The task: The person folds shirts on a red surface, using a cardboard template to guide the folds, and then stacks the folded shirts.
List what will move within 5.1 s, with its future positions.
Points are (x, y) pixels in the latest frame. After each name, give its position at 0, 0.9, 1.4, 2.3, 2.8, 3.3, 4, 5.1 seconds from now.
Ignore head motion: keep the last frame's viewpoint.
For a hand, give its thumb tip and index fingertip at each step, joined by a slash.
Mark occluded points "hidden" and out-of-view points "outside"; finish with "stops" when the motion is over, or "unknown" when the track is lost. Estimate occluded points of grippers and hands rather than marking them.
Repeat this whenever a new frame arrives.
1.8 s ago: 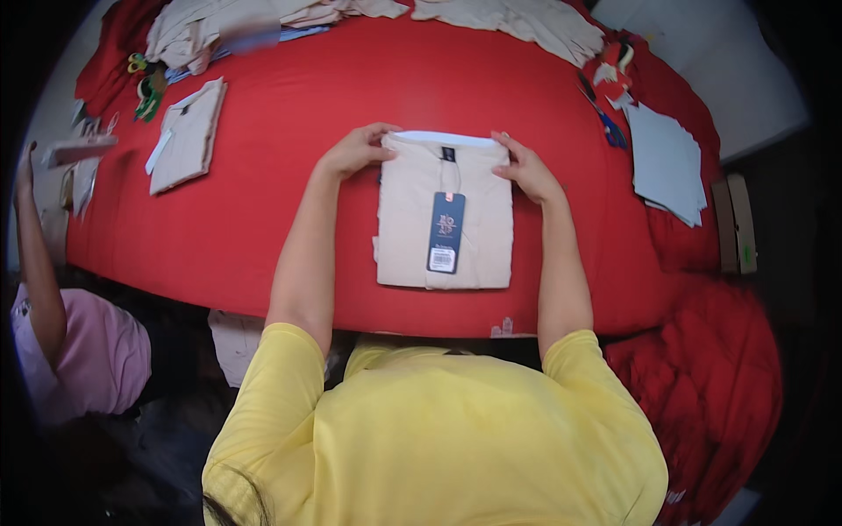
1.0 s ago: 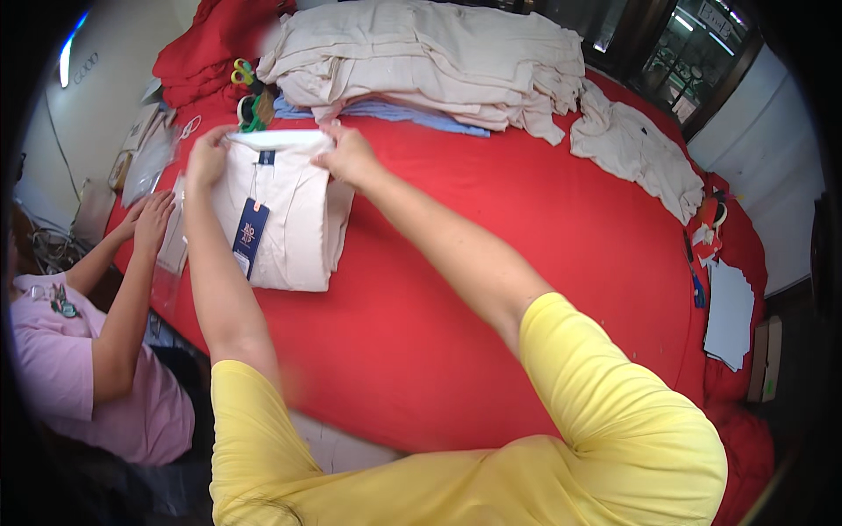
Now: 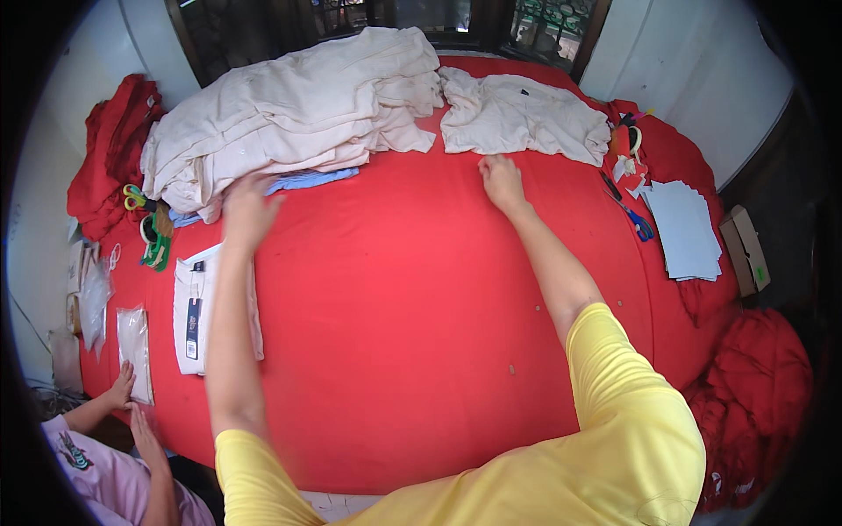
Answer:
cream button shirt: (289, 105) (296, 98) (285, 93) (513, 390) (481, 385) (605, 472) (558, 297) (543, 373)
left hand: (277, 195)/(271, 178) (347, 123)/(342, 108) (356, 96)/(353, 93) (414, 326)/(405, 308) (363, 399)/(354, 401) (246, 454)/(224, 398) (482, 387)/(457, 380) (376, 482)/(349, 459)
right hand: (482, 172)/(483, 168) (447, 269)/(458, 239) (443, 264)/(456, 235) (593, 311)/(585, 301) (402, 305)/(389, 294) (730, 269)/(725, 266) (632, 325)/(643, 311) (642, 372)/(650, 351)

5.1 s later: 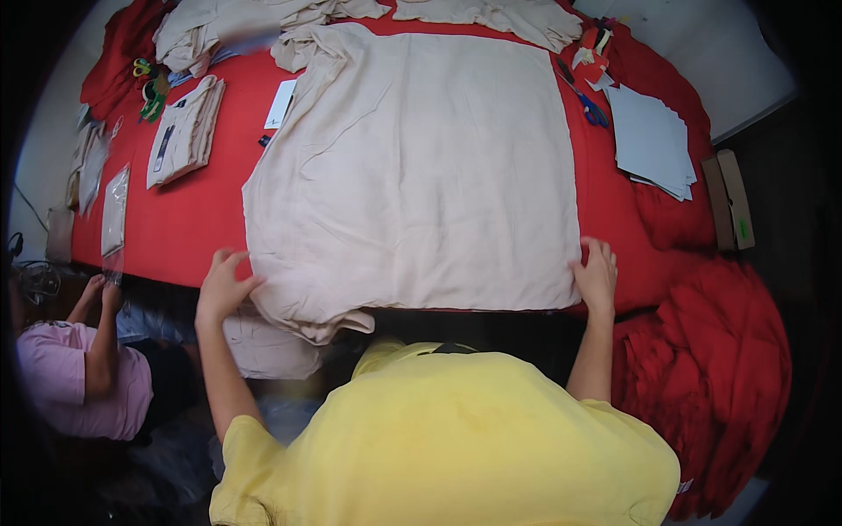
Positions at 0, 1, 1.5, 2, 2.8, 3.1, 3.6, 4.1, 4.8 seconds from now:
cream button shirt: (414, 178) (398, 162) (405, 157) (411, 178) (428, 202) (434, 187) (416, 173) (437, 181) (395, 196)
cardboard folding sheet: (651, 139) (651, 139) (651, 139) (651, 139) (651, 139) (651, 139) (656, 135) (305, 152) (288, 145)
left hand: (257, 280)/(243, 253) (269, 85)/(261, 90) (365, 102)/(367, 91) (397, 125)/(394, 101) (416, 170)/(402, 132) (432, 191)/(427, 156) (400, 222)/(386, 184) (292, 177)/(280, 153) (246, 192)/(242, 183)
right hand: (575, 262)/(588, 241) (497, 84)/(514, 74) (428, 98)/(436, 75) (411, 130)/(424, 106) (511, 273)/(541, 248) (587, 190)/(611, 174) (627, 145)/(633, 144) (370, 104)/(364, 101) (348, 96)/(339, 96)

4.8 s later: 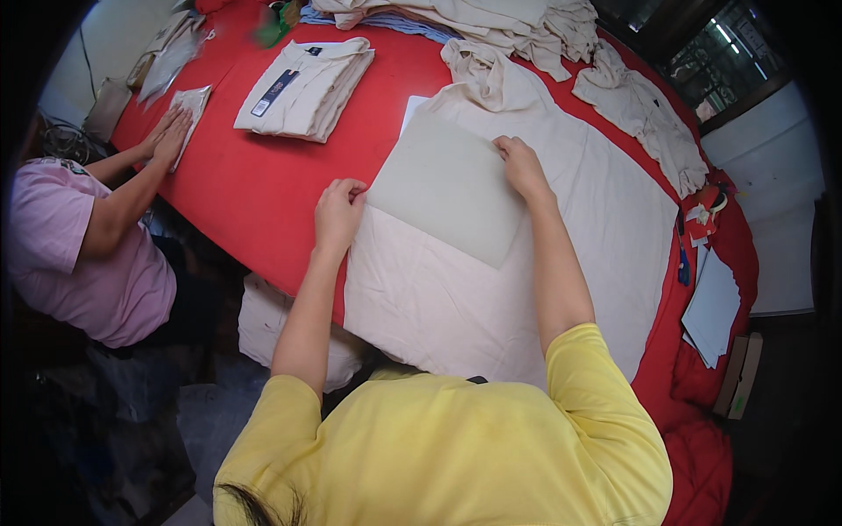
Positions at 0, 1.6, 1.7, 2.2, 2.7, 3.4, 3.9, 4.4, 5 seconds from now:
cream button shirt: (507, 276) (490, 260) (495, 261) (509, 277) (512, 281) (507, 276) (515, 285) (513, 278) (502, 280)
cardboard folding sheet: (447, 188) (430, 215) stops
left hand: (360, 197)/(358, 184) (432, 177)/(416, 140) (424, 180)/(421, 144) (422, 186)/(427, 175) (415, 189)/(424, 175) (417, 197)/(424, 181) (422, 201)/(427, 186) (420, 211)/(423, 172) (410, 201)/(422, 186)
right hand: (508, 154)/(497, 147) (431, 157)/(427, 132) (440, 156)/(432, 138) (677, 246)/(681, 240) (640, 284)/(649, 269) (473, 220)/(480, 186) (450, 373)/(430, 359) (580, 221)/(588, 208) (532, 242)/(549, 220)

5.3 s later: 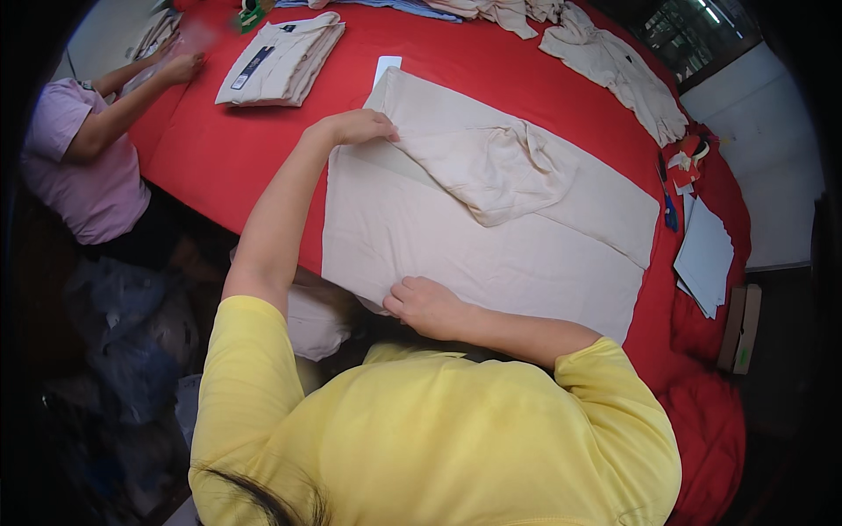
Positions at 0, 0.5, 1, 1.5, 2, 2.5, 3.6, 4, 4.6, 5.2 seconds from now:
cream button shirt: (484, 217) (481, 207) (479, 206) (499, 175) (524, 175) (519, 173) (499, 182) (498, 182) (493, 177) (490, 172)
left hand: (391, 131)/(392, 138) (398, 107)/(390, 139) (398, 110)/(392, 141) (391, 106)/(388, 131) (380, 133)/(371, 123) (370, 127)/(361, 116) (376, 148)/(365, 133) (381, 148)/(370, 135) (387, 140)/(374, 123) (385, 131)/(383, 110)
right hand: (399, 322)/(390, 305) (340, 160)/(341, 155) (349, 358)/(354, 339) (517, 97)/(521, 87) (579, 293)/(585, 286) (634, 199)/(642, 198) (624, 218)/(628, 214) (450, 168)/(451, 167) (462, 74)/(448, 65) (532, 58)/(528, 44)

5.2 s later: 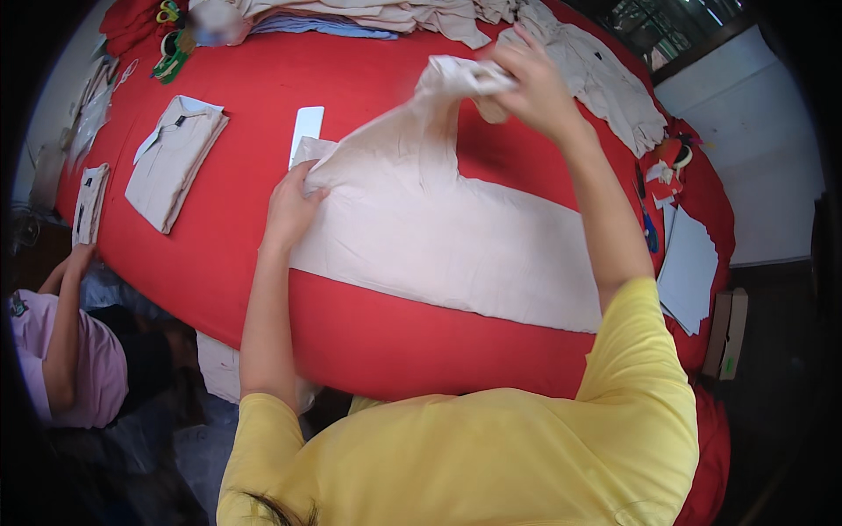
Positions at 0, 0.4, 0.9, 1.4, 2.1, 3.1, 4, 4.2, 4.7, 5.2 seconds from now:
cream button shirt: (441, 237) (473, 243) (490, 254) (490, 251) (475, 247) (436, 224) (389, 207) (349, 196) (407, 235) (404, 236)
left hand: (321, 191)/(316, 165) (304, 213)/(316, 206) (364, 211)/(381, 198) (492, 265)/(505, 221) (544, 252)/(541, 228) (466, 243)/(479, 211) (366, 164)/(367, 165) (284, 184)/(267, 177) (339, 249)/(315, 230) (457, 284)/(475, 261)
right hand: (488, 88)/(482, 69) (541, 283)/(534, 276) (563, 299)/(557, 275) (559, 275)/(566, 270) (588, 278)/(604, 263) (563, 203)/(571, 202) (558, 249)/(519, 232) (469, 249)/(458, 237) (477, 219)/(476, 201) (485, 217)/(488, 212)

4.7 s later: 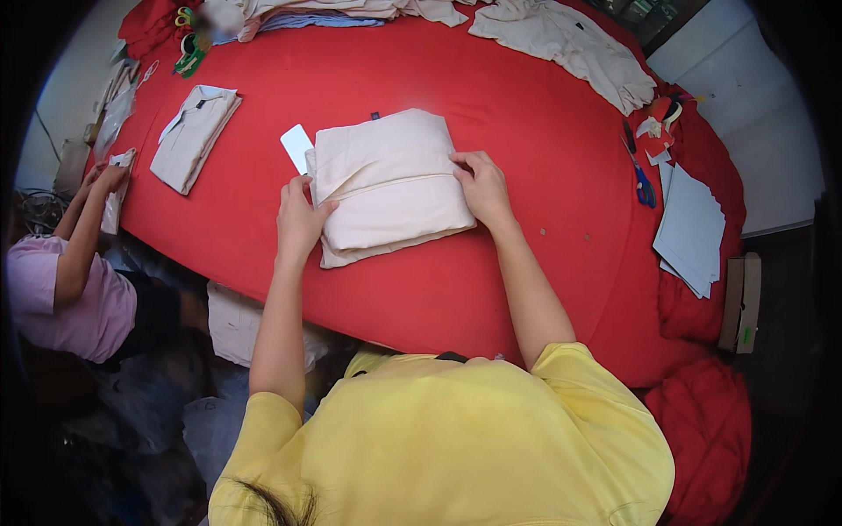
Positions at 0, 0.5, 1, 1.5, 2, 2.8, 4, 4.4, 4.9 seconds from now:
cream button shirt: (391, 184) (387, 184) (384, 181) (377, 193) (394, 174) (396, 162) (402, 164) (403, 169) (405, 179)
left hand: (331, 200)/(311, 185) (439, 228)/(453, 202) (392, 214)/(384, 186) (333, 237)/(331, 228) (321, 184)/(312, 175) (352, 196)/(354, 203) (361, 221)/(339, 216) (370, 233)/(354, 201) (333, 211)/(334, 190)
right hand: (455, 168)/(453, 152) (463, 164)/(465, 160) (443, 209)/(443, 177) (458, 211)/(430, 188) (385, 266)/(368, 255) (442, 199)/(450, 196) (463, 210)/(487, 206) (465, 220)/(468, 209) (499, 184)/(491, 168)

